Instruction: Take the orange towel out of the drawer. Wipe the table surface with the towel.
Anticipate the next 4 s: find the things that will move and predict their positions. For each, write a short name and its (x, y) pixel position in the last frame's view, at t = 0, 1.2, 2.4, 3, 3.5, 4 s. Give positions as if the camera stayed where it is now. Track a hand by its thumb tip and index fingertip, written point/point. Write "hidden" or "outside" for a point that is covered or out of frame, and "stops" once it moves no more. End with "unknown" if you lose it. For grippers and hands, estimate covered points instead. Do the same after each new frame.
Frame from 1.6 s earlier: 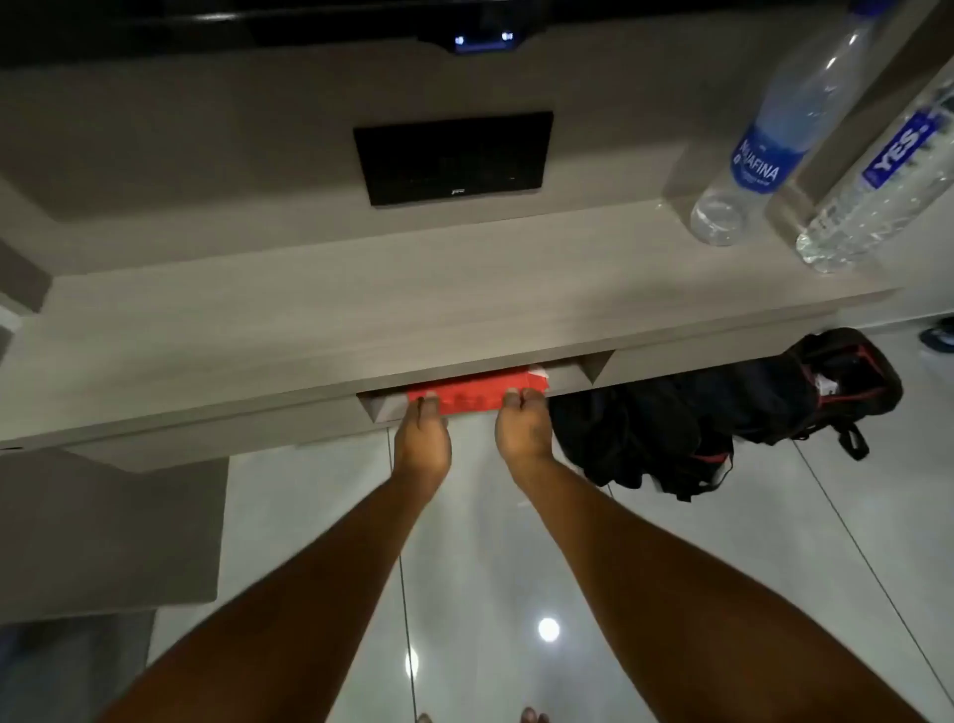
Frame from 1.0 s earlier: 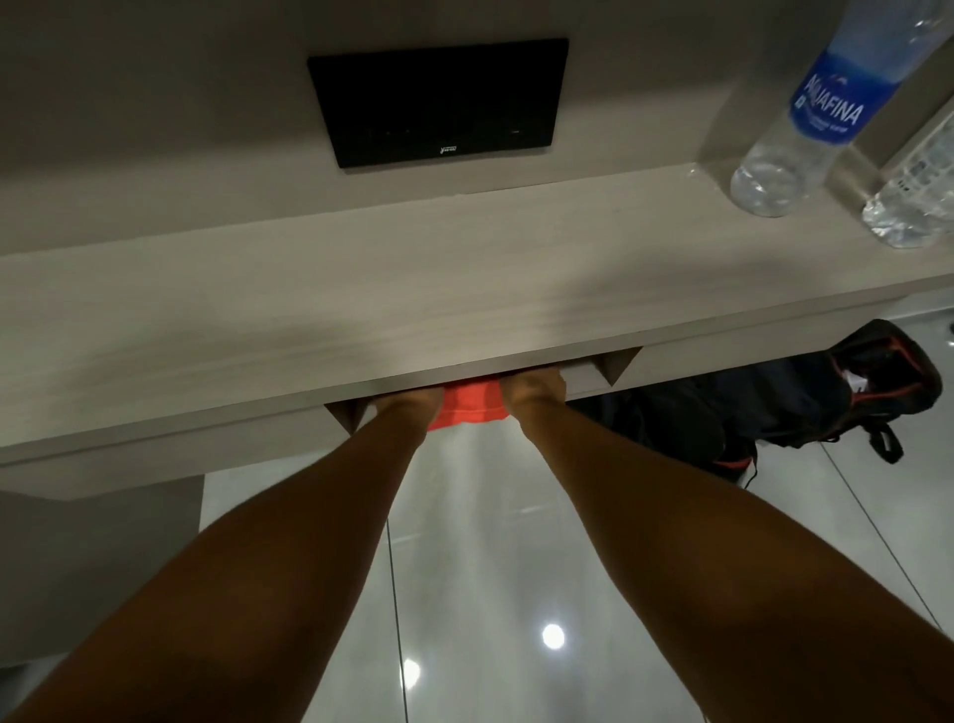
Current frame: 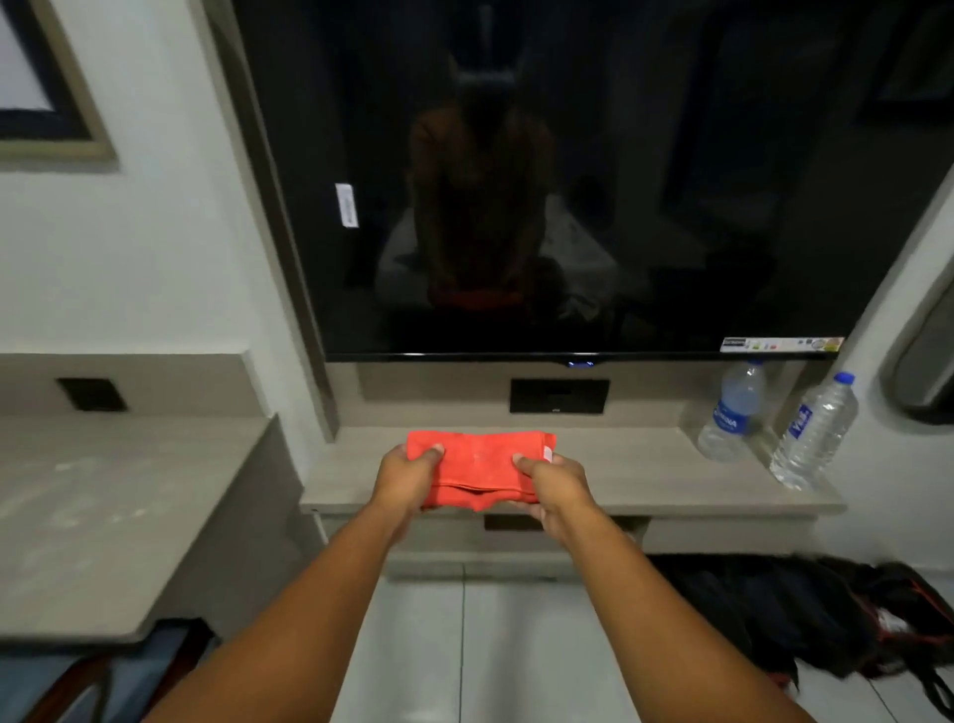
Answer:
orange towel: (480, 468) hidden outside outside outside outside
right hand: (512, 461)/(518, 455) outside outside outside outside outside

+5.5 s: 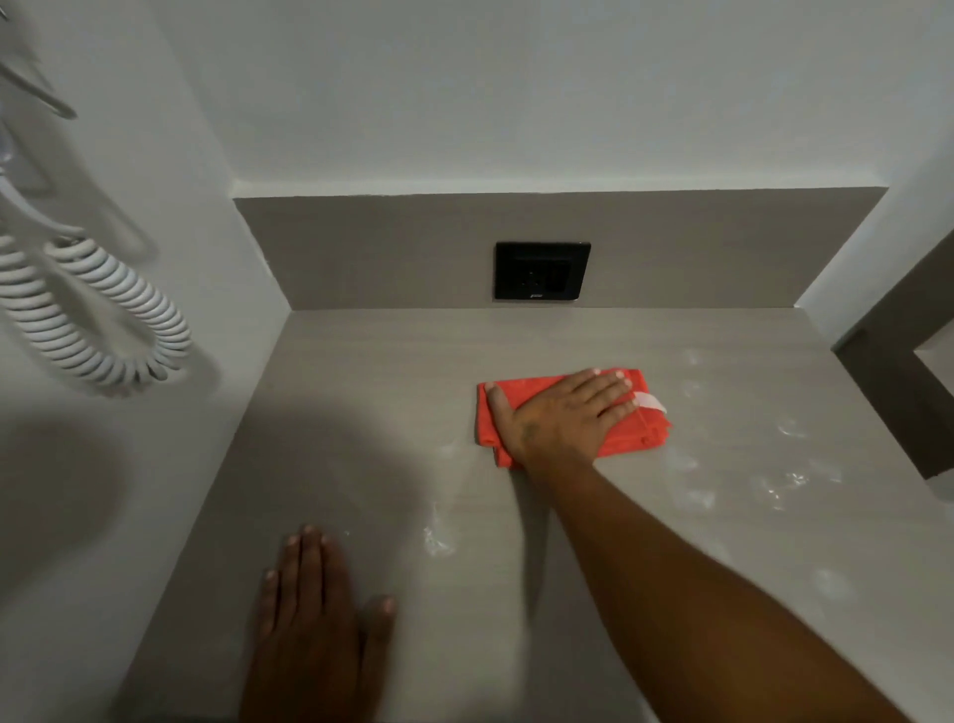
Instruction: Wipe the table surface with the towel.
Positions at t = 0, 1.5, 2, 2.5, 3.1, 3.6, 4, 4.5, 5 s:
orange towel: (569, 416) (694, 382) (772, 393) (809, 495) (815, 585) (537, 584) (415, 581) (383, 496) (398, 433)
left hand: (385, 599)/(324, 582) (407, 629)/(337, 609) (414, 623)/(336, 602) (388, 606)/(319, 555) (396, 614)/(330, 580) (379, 605)/(327, 556) (355, 608)/(327, 534) (367, 597)/(327, 570) (376, 590)/(328, 586)
right hand: (491, 385)/(590, 376) (666, 362)/(676, 329) (726, 364)/(741, 334) (767, 466)/(762, 415) (755, 532)/(777, 473) (465, 551)/(490, 480) (352, 564)/(352, 497) (329, 491)/(319, 442) (365, 410)/(369, 370)

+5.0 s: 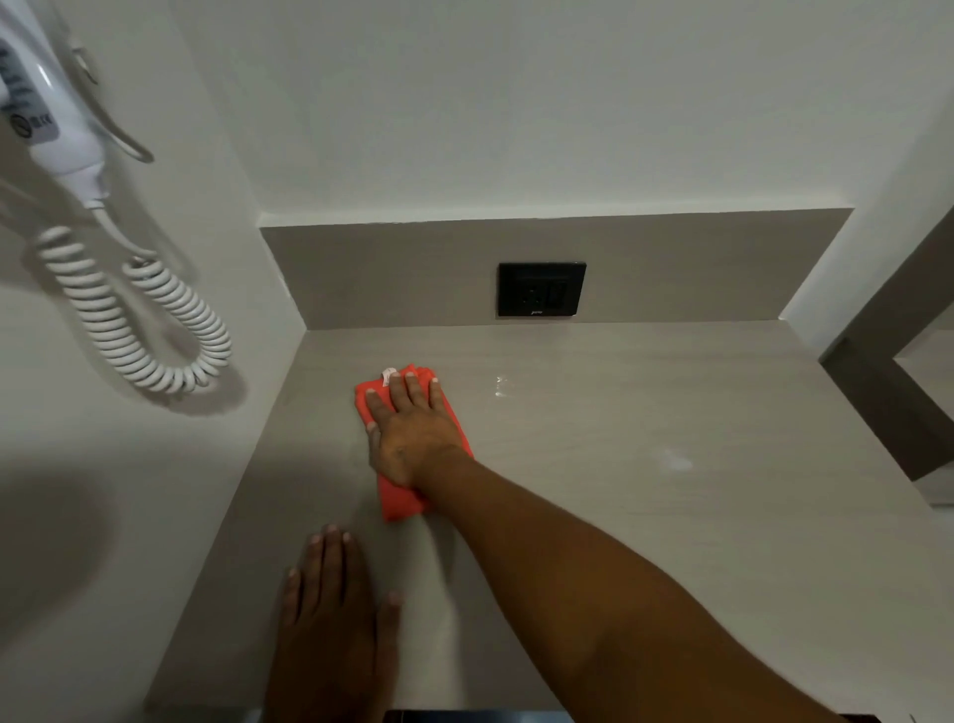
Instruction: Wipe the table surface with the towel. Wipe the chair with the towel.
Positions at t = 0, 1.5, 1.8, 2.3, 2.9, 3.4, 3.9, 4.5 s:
orange towel: (410, 441) (749, 634) (755, 665) (753, 688) outside outside outside outside
left hand: (395, 582)/(347, 586) (390, 622)/(341, 581) (395, 611)/(348, 562) (393, 619)/(350, 562) (500, 622)/(494, 524) (501, 625)/(498, 530) stops
right hand: (380, 420)/(383, 383) (688, 596)/(701, 521) (698, 618)/(711, 542) (779, 642)/(751, 585) outside outside/(666, 674) outside/(613, 667) outside/(478, 713)

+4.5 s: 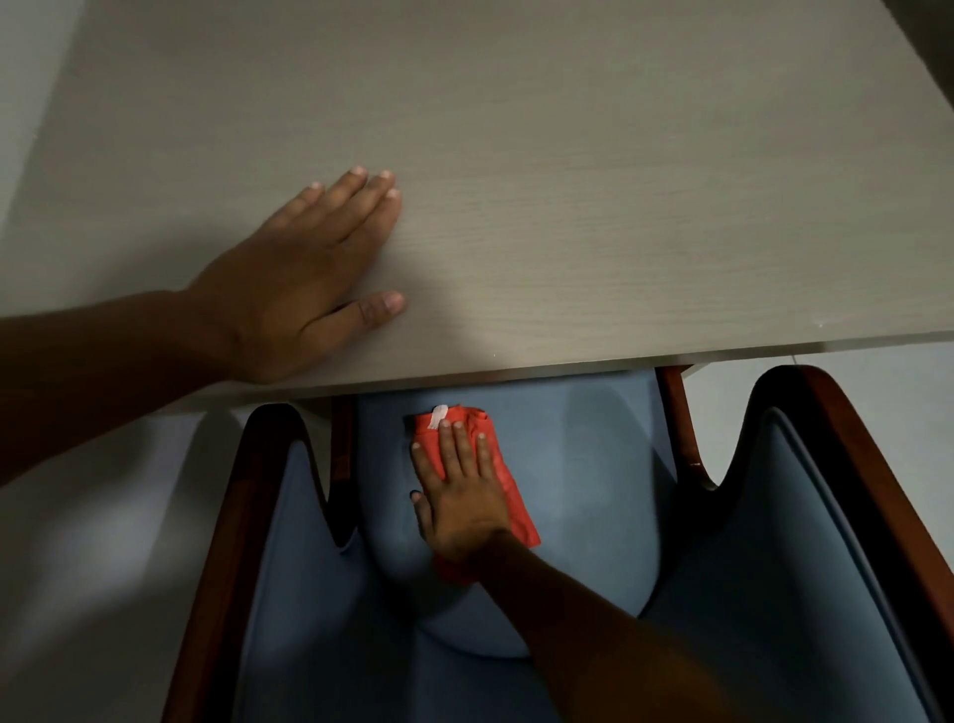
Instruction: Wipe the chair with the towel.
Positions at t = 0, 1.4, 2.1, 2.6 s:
orange towel: (471, 484) (574, 549) (501, 501) (547, 571)
right hand: (417, 491)/(421, 440) (541, 581)/(525, 509) (480, 504)/(469, 445) (511, 592)/(494, 511)

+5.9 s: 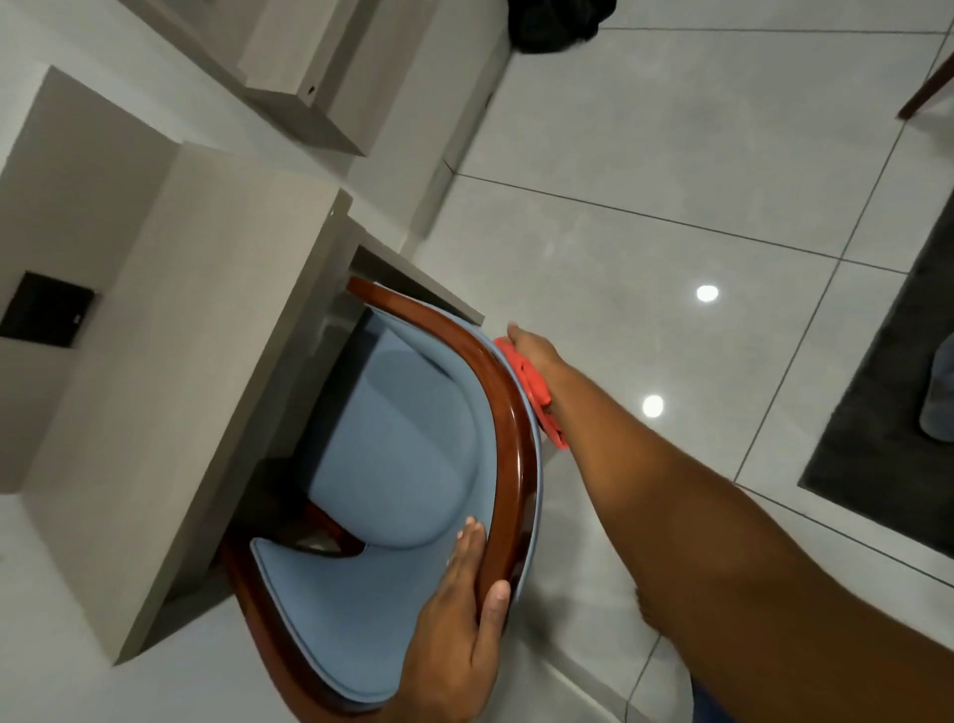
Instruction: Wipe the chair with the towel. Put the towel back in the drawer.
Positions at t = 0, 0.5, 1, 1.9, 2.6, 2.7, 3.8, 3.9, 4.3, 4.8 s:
orange towel: (531, 388) (542, 423) (503, 647) (536, 404) hidden hidden hidden outside outside outside
left hand: (502, 579)/(479, 514) (525, 442)/(498, 415) (524, 446)/(488, 419) (525, 446)/(497, 415) (524, 448)/(487, 422) (520, 449)/(483, 425) unknown
right hand: (511, 326)/(488, 354) (515, 366)/(505, 392) (711, 494)/(705, 497) (531, 364)/(512, 375) unknown

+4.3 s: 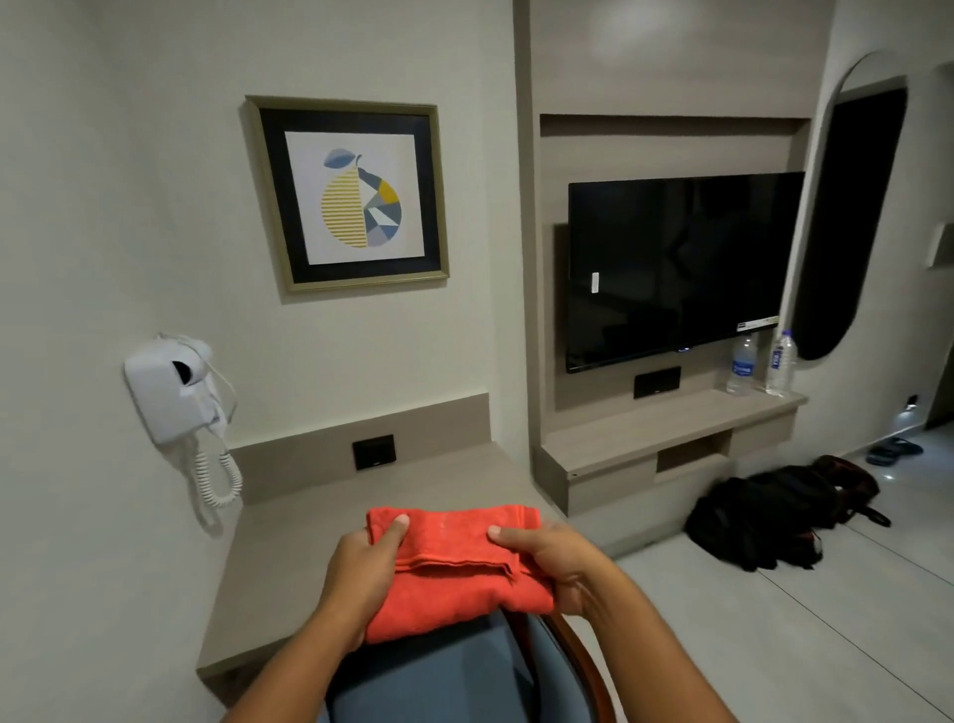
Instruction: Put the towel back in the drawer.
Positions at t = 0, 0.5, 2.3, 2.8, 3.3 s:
orange towel: (455, 569) (643, 495) (740, 462) (710, 463) (687, 464)
left hand: (402, 518)/(413, 549) (603, 448)/(605, 475) (718, 456)/(717, 458) unknown
right hand: (486, 549)/(485, 544) (686, 468)/(683, 470) (751, 454)/(744, 456) unknown

